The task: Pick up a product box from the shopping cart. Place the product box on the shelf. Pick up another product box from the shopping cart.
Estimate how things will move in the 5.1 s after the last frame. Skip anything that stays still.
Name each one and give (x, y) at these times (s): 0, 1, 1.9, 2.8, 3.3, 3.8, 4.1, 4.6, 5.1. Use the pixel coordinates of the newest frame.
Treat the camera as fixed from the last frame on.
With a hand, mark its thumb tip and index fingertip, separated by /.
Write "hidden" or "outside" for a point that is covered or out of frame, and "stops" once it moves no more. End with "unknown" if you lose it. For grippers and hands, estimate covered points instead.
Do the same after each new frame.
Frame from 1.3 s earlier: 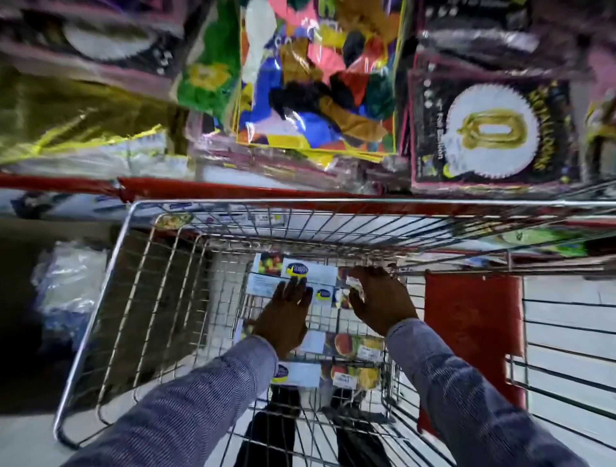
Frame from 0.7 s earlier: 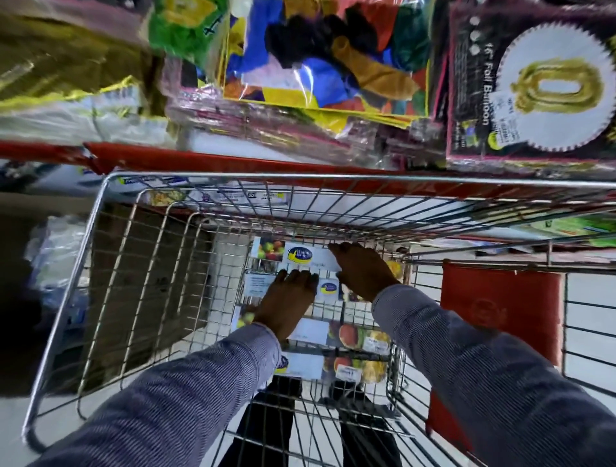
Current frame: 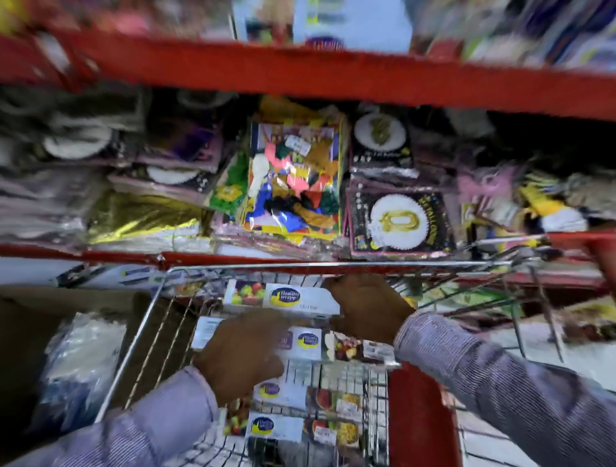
light blue cling film box: (306, 301) outside outside outside outside outside outside hidden hidden
light blue cling film box: (294, 343) outside outside outside outside outside stops
light blue cling film box: (296, 397) (296, 397) (296, 397) (296, 397) (296, 397) (296, 397) (296, 397) (296, 397) (295, 384)
left hand: (280, 368)/(290, 324) outside outside outside outside (340, 115)/(335, 19) (277, 309)/(277, 251) (267, 407)/(267, 401) (262, 425)/(260, 426)
right hand: (322, 317)/(325, 285) outside outside outside outside (428, 44)/outside (361, 253)/(368, 203) (313, 379)/(315, 348) (305, 393)/(301, 376)

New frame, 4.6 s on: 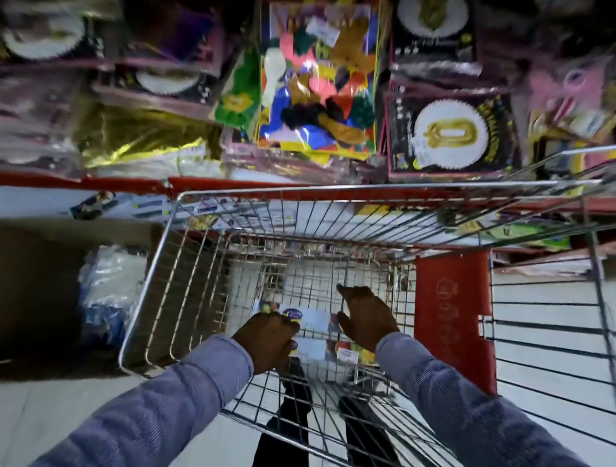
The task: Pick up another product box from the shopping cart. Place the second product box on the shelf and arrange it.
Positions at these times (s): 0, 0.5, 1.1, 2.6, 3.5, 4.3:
light blue cling film box: (314, 322) (318, 313) (322, 245) hidden hidden hidden
light blue cling film box: (308, 349) (309, 348) (311, 331) hidden hidden hidden
left hand: (293, 336)/(292, 330) (287, 349)/(286, 350) (296, 329)/(310, 306) unknown
right hand: (339, 311)/(340, 280) (328, 323)/(324, 306) (338, 268)/(338, 229) outside unknown

